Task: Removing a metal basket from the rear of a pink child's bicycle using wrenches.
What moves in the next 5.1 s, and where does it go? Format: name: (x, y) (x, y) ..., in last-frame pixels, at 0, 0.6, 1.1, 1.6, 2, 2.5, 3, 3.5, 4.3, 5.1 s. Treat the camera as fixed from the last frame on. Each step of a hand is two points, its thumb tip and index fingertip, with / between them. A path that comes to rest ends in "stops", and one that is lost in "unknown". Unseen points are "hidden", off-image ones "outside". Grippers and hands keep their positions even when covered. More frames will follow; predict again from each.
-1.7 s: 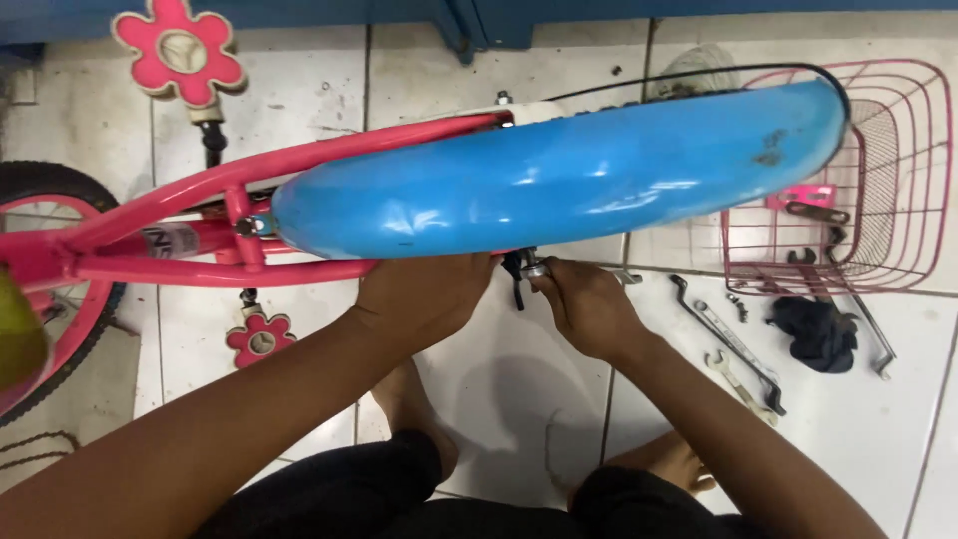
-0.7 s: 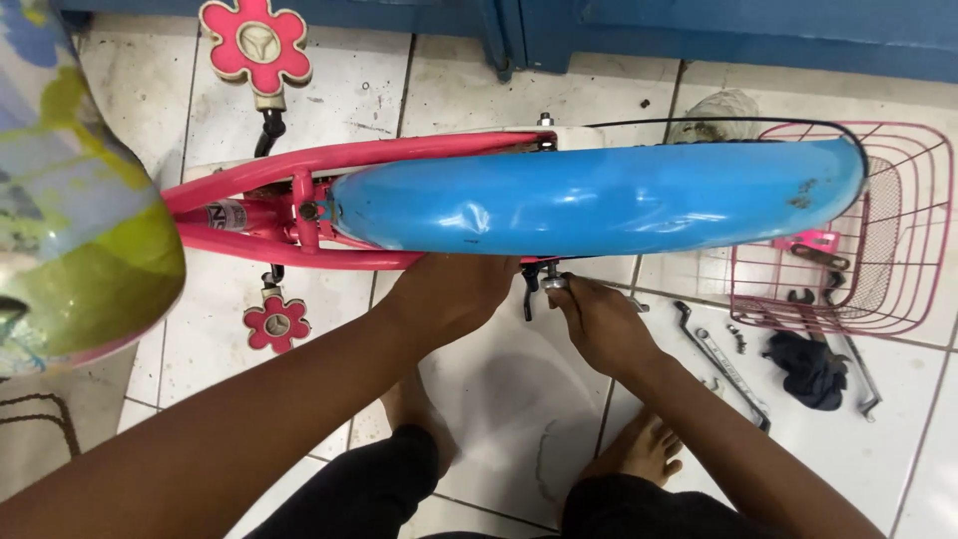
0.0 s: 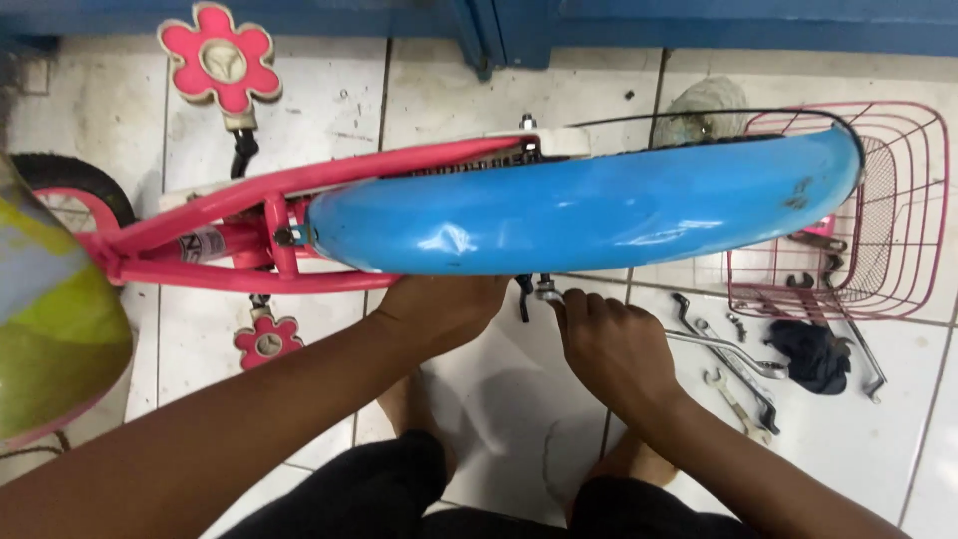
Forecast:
long silver offset ring wrench: (671, 334) (642, 291) (614, 286) (671, 306) (634, 300) (650, 292) (671, 322) (582, 290) (593, 287) (609, 291)
left hand: (479, 261)/(473, 272) (485, 277)/(496, 256) (469, 250)/(481, 269) (477, 270)/(481, 265) (479, 255)/(485, 277) (482, 253)/(487, 274) (483, 250)/(488, 270) (488, 247)/(493, 268) (489, 272)/(484, 262) (511, 252)/(505, 238)
right hand: (565, 305)/(584, 317) (556, 282)/(578, 289) (545, 283)/(561, 294) (580, 295)/(583, 302) (571, 292)/(583, 295) (557, 281)/(575, 280) (568, 295)/(573, 299) (553, 286)/(556, 313) (554, 275)/(576, 318) (577, 279)/(580, 319)

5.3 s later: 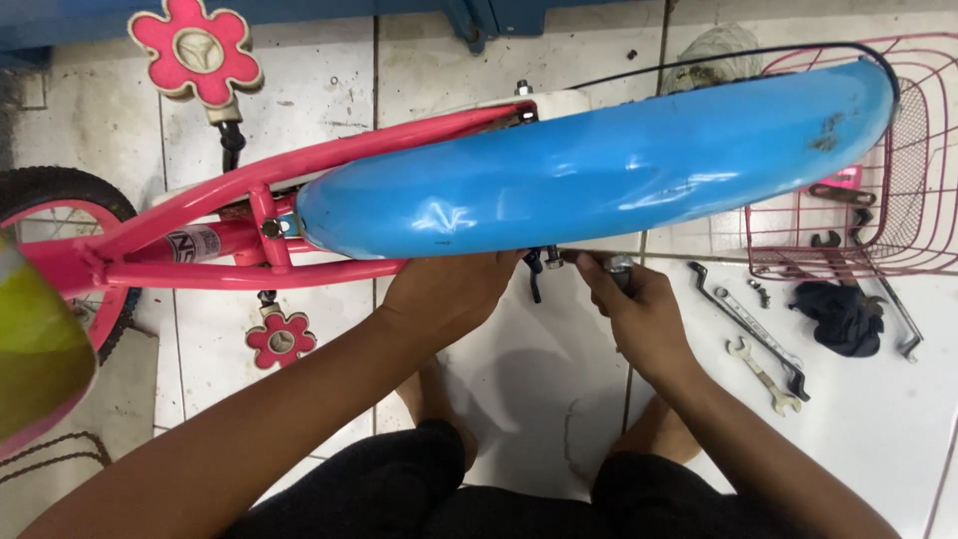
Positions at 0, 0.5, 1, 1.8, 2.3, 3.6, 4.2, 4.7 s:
pink child's bicycle with blue fenders: (314, 214) (322, 212) (329, 214) (327, 195) (334, 198) (370, 206) (360, 214) (361, 222)
long silver offset ring wrench: (620, 273) (617, 275) (617, 255) (627, 286) (632, 302) (664, 300) (632, 290) (632, 290)
left hand: (516, 251)/(505, 228) (517, 241)/(501, 240) (527, 231)/(507, 222) (521, 233)/(505, 210) (518, 237)/(503, 205) (507, 279)/(490, 213) (508, 289)/(482, 236) (496, 267)/(485, 229)
right hand: (586, 264)/(593, 309) (575, 259)/(576, 296) (604, 253)/(612, 252) (597, 238)/(605, 226) (619, 271)/(624, 261) (705, 294)/(689, 276) (686, 296)/(683, 248) (674, 281)/(653, 256)

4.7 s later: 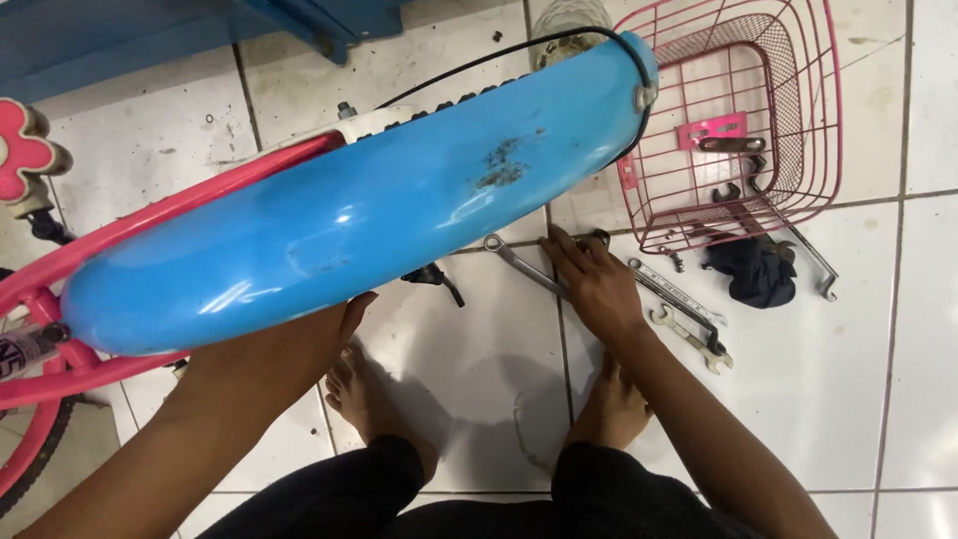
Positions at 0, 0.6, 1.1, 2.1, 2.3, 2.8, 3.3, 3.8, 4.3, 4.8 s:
pink child's bicycle with blue fenders: (120, 307) (59, 338) outside outside outside outside (43, 361) (30, 314) (308, 246) (308, 246)
left hand: (348, 296)/(328, 259) (285, 337)/(336, 299) outside/(122, 497) outside outside outside outside outside (133, 530)/(169, 496) (284, 520)/(296, 514)
right hand: (569, 259)/(542, 238) (439, 317)/(421, 316) outside outside outside outside outside outside (248, 489)/(211, 487) (357, 425)/(343, 413)

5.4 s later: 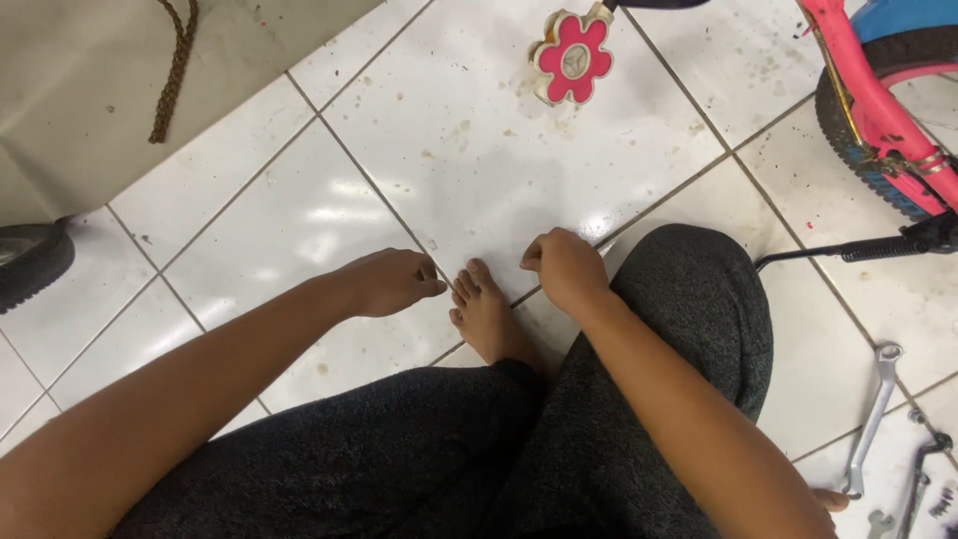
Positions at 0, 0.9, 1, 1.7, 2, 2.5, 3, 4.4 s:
small metal nut: (530, 262) (649, 262) (713, 284) hidden hidden hidden hidden hidden
left hand: (439, 285)/(429, 283) (472, 309)/(459, 304) (470, 300)/(457, 295) (374, 236)/(384, 234) (392, 233)/(393, 225) (422, 241)/(420, 237) (561, 326)/(551, 309) (852, 521)/(886, 469)
right hand: (523, 252)/(529, 258) (691, 253)/(642, 227) (745, 292)/(711, 246) (934, 489)/(953, 482) (942, 492)/outside (938, 495)/outside (940, 433)/outside outside

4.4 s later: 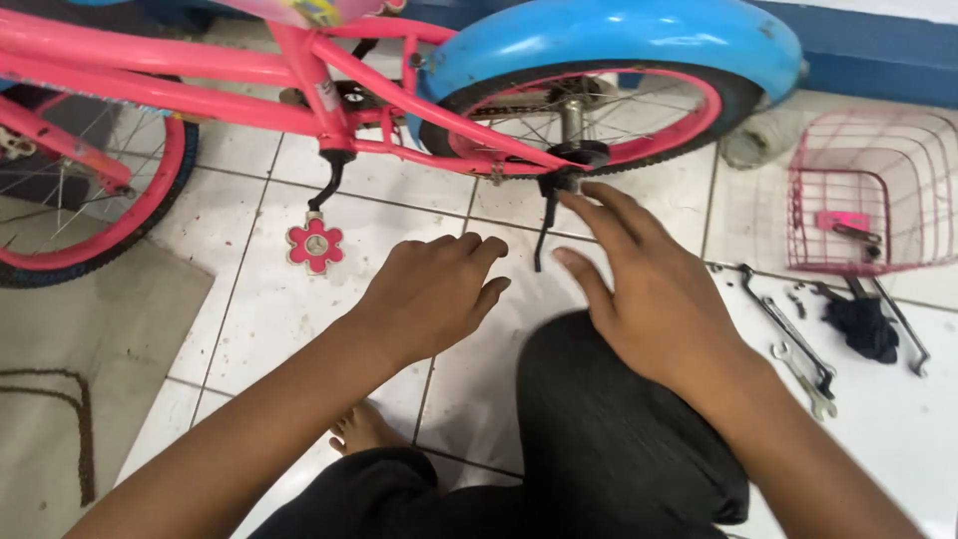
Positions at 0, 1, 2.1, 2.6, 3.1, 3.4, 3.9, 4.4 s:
left hand: (497, 283)/(491, 252) (509, 404)/(521, 300) (499, 296)/(480, 228) (512, 312)/(504, 246) (507, 276)/(490, 218) (478, 265)/(450, 208) (483, 293)/(459, 228) (527, 326)/(521, 251)
right hand: (564, 258)/(567, 193) (595, 375)/(600, 242) (515, 258)/(521, 198) (580, 256)/(596, 214) (529, 264)/(534, 224) (487, 268)/(482, 221) (510, 280)/(512, 230) (546, 373)/(569, 315)

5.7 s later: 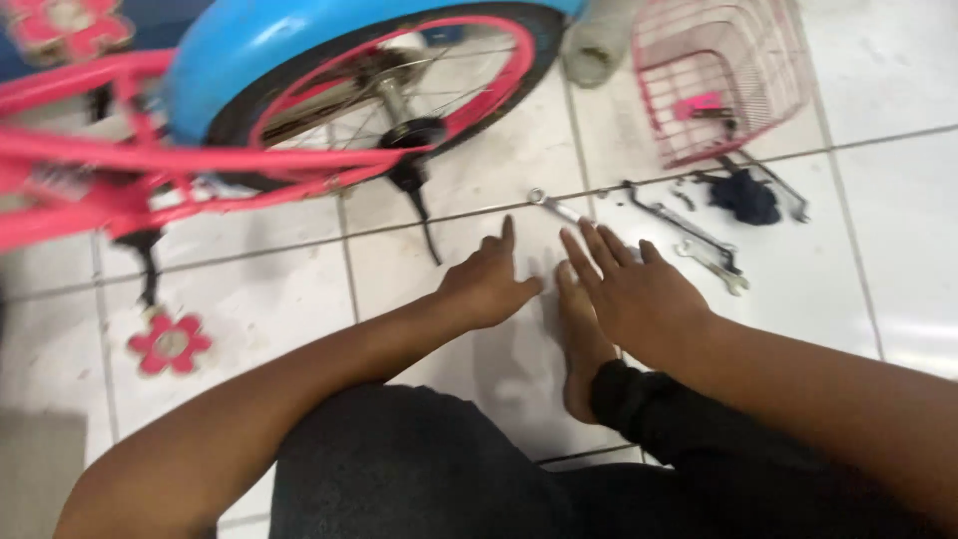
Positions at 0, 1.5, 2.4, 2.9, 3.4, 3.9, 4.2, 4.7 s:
pink child's bicycle with blue fenders: (150, 165) (150, 165) (180, 171) (200, 186) (167, 171) (203, 175) (153, 122) (130, 163)
long silver offset ring wrench: (572, 216) (572, 216) (572, 216) (572, 216) (595, 218) (622, 178) (690, 81) outside
left hand: (533, 280)/(504, 222) outside (309, 45)/outside (296, 47)/outside (291, 39)/outside (329, 48)/outside outside outside
right hand: (608, 300)/(569, 241) outside outside (650, 167)/(615, 128) (612, 196)/(608, 178) (631, 154)/(628, 150) (700, 28)/outside outside

